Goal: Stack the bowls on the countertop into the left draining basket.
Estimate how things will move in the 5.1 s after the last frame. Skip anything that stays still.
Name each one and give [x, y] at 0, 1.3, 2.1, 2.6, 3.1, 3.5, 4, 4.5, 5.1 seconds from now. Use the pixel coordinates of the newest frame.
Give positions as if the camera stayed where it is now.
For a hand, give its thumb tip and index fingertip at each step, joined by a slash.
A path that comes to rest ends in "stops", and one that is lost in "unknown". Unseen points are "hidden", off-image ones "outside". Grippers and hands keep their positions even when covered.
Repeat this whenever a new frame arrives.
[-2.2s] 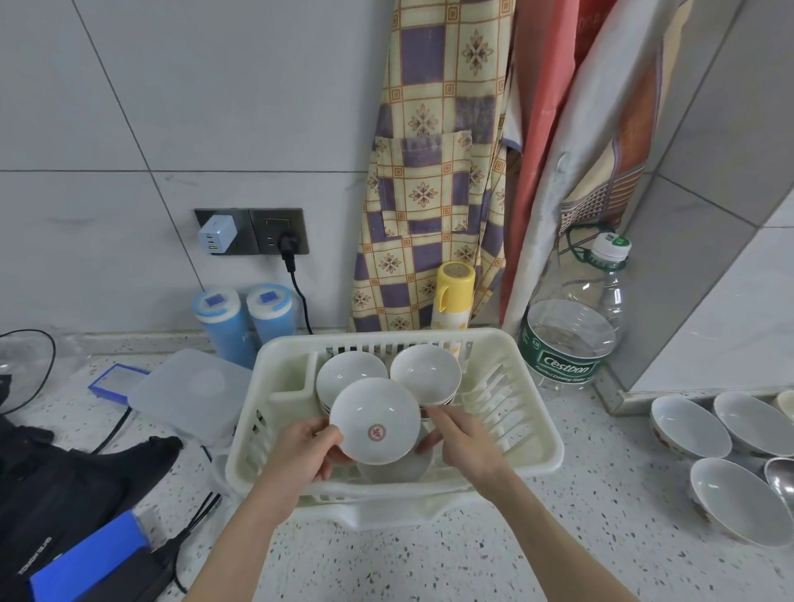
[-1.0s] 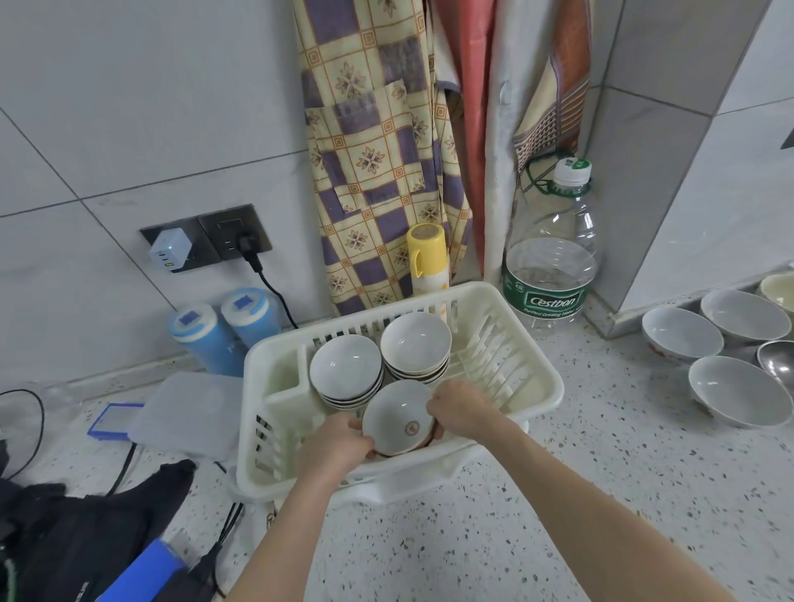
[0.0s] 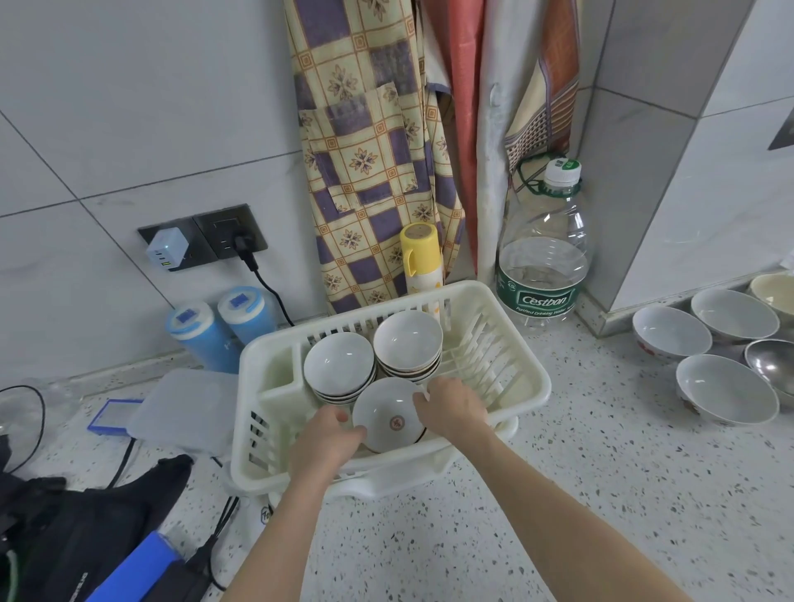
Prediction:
white ceramic bowl: [727, 390] [727, 390] [654, 389] [633, 385] [571, 346] [368, 374] [295, 388] [315, 378] [343, 378]
white ceramic bowl: [671, 331] [671, 331] [671, 331] [673, 335] [658, 301] [489, 340] [395, 407] [387, 414] [392, 417]
left hand: [361, 426]/[346, 411] [721, 408]/[705, 420] [652, 431]/[649, 420] [633, 428]/[624, 414] [565, 397]/[574, 384] [362, 423]/[374, 419] [288, 437]/[299, 424] [302, 421]/[314, 413] [314, 415]/[328, 406]
right hand: [421, 390]/[433, 404] [791, 366]/[772, 361] [723, 358]/[726, 369] [696, 355]/[682, 358] [692, 326]/[679, 324] [528, 345]/[517, 353] [428, 394]/[437, 423] [418, 403]/[429, 425] [417, 400]/[434, 409]

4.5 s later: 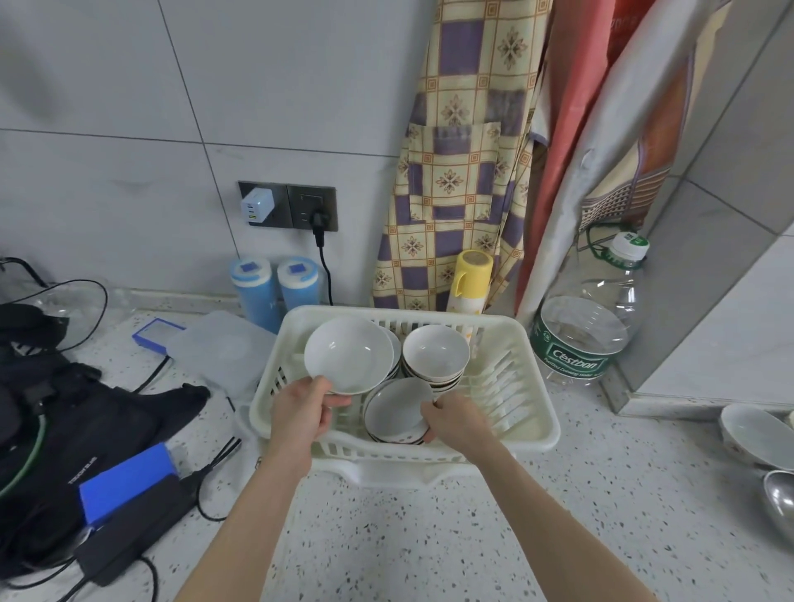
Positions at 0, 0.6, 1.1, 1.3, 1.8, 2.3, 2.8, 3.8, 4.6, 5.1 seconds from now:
white ceramic bowl: [349, 355] [371, 364] [396, 388] [402, 396] [401, 402] [402, 405] [400, 405] [410, 409] stops
white ceramic bowl: [398, 411] [400, 417] [402, 432] hidden hidden hidden hidden hidden hidden hidden
left hand: [325, 388]/[338, 386] [336, 387]/[349, 385] [359, 394]/[366, 397] [369, 399]/[375, 405] [366, 409]/[364, 403] [366, 413]/[371, 416] [367, 413]/[365, 417] [351, 373]/[353, 367] outside outside
right hand: [430, 410]/[434, 434] [429, 409]/[440, 422] [433, 388]/[417, 388] [441, 407]/[421, 401] [435, 407]/[418, 408] [440, 408]/[432, 424] [440, 416]/[422, 420] [491, 394]/[479, 386] outside outside

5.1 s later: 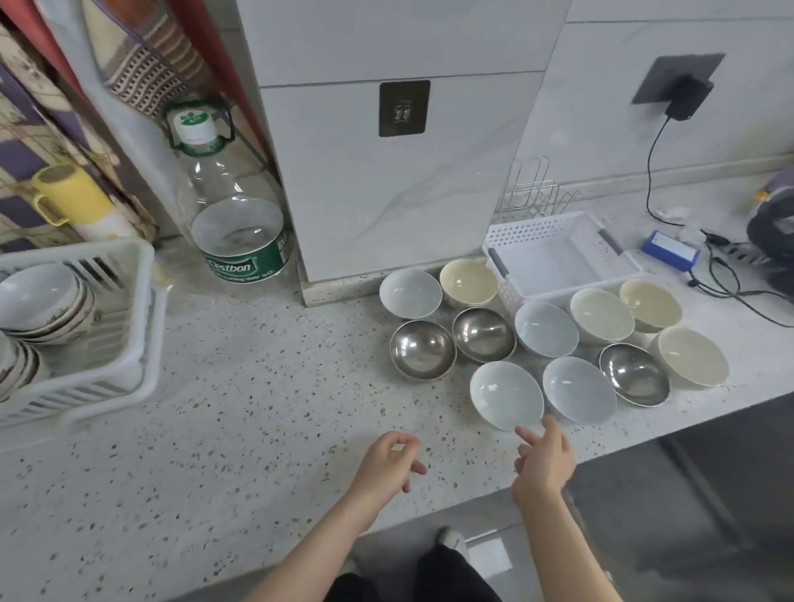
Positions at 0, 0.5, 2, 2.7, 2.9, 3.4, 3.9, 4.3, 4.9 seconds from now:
white ceramic bowl: [506, 396] [496, 399] [49, 419] outside outside outside outside outside outside
white ceramic bowl: [579, 390] [580, 389] [182, 367] [24, 322] [26, 331] [34, 352] [34, 357] [60, 357] [59, 358]
left hand: [417, 437]/[419, 438] [506, 422]/[494, 416] outside/[14, 457] outside outside outside outside outside outside
right hand: [541, 421]/[535, 419] [589, 416]/[589, 415] [207, 401]/[223, 385] [75, 329]/[70, 313] [71, 332]/[77, 344] [81, 342]/[76, 355] [97, 352]/[81, 352] [108, 348]/[116, 349] [111, 355]/[113, 351]

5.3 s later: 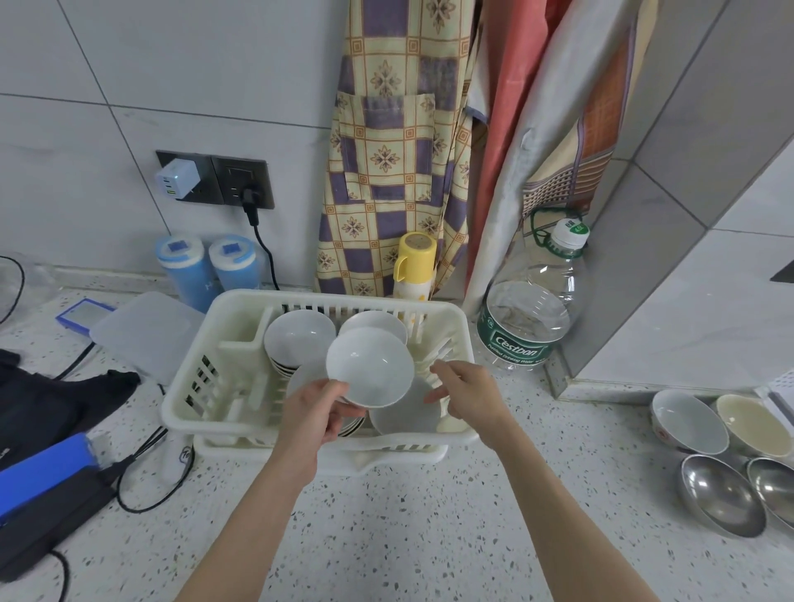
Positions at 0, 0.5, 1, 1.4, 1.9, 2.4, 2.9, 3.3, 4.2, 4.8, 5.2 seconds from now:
white ceramic bowl: [370, 366] [418, 384] [412, 395] [406, 400] [402, 402] [401, 399] stops
white bowl with floral outside: [689, 422] [689, 422] [689, 422] [689, 422] [689, 422] [689, 422] [689, 422] [689, 422] [689, 422] [680, 414] [675, 403]
left hand: [345, 385]/[353, 382] [391, 390]/[395, 393] [392, 419]/[397, 415] [395, 419]/[388, 404] [390, 415]/[377, 400] [392, 416]/[380, 403] [438, 462]/[441, 445] [542, 537]/[555, 528] [675, 431]/[678, 448] [665, 434]/[671, 437] [655, 425]/[663, 427]
right hand: [435, 363]/[428, 381] [459, 384]/[447, 383] [453, 391]/[451, 393] [448, 400]/[442, 392] [443, 402]/[444, 395] [446, 403]/[442, 409] [529, 462]/[510, 443] [616, 521]/[600, 506] outside outside outside

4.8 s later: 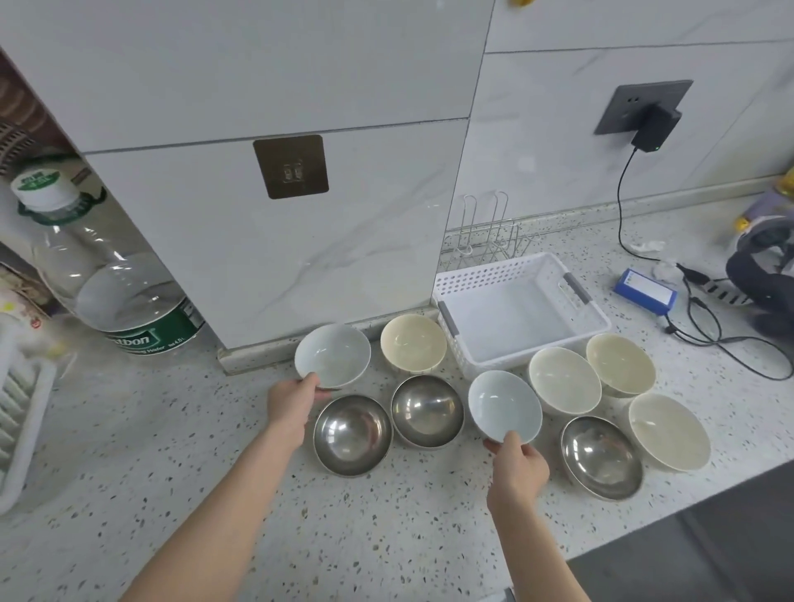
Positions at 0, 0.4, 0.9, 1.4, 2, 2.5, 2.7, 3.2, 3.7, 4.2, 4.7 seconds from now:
white bowl with floral outside: [333, 356] [285, 356] outside outside outside outside outside outside outside outside outside
bluish white ceramic bowl: [505, 406] [481, 403] [145, 428] outside outside outside outside outside outside hidden hidden
left hand: [313, 384]/[322, 385] [259, 388]/[270, 387] outside outside outside outside outside outside outside outside outside
right hand: [509, 442]/[501, 438] [482, 442]/[494, 433] [200, 461]/[199, 450] outside outside outside outside outside outside outside outside

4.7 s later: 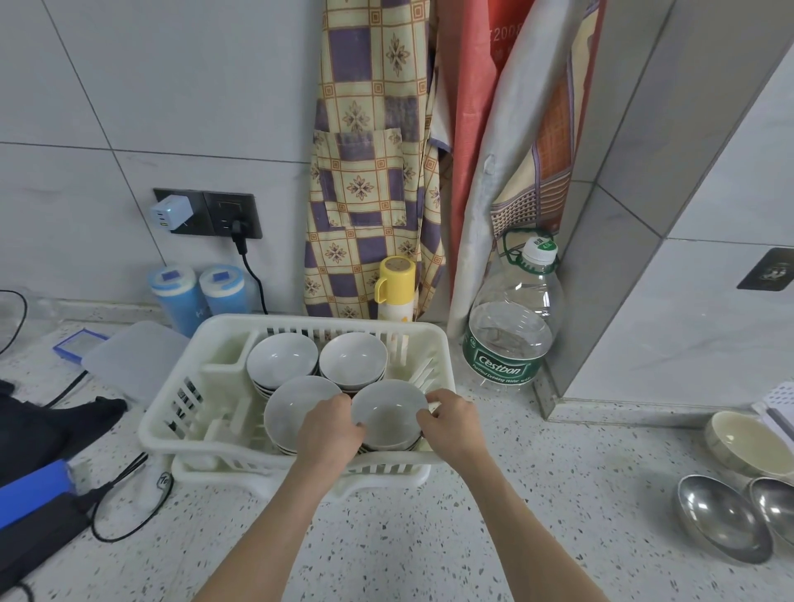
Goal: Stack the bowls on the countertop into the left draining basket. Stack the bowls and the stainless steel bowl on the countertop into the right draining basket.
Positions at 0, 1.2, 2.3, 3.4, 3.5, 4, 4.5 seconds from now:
white bowl with floral outside: [390, 415] [416, 418] hidden hidden hidden hidden hidden
left hand: [357, 420]/[351, 418] [501, 455]/[506, 465] outside outside outside outside outside
right hand: [425, 413]/[420, 402] [576, 458]/[564, 442] outside outside outside outside outside

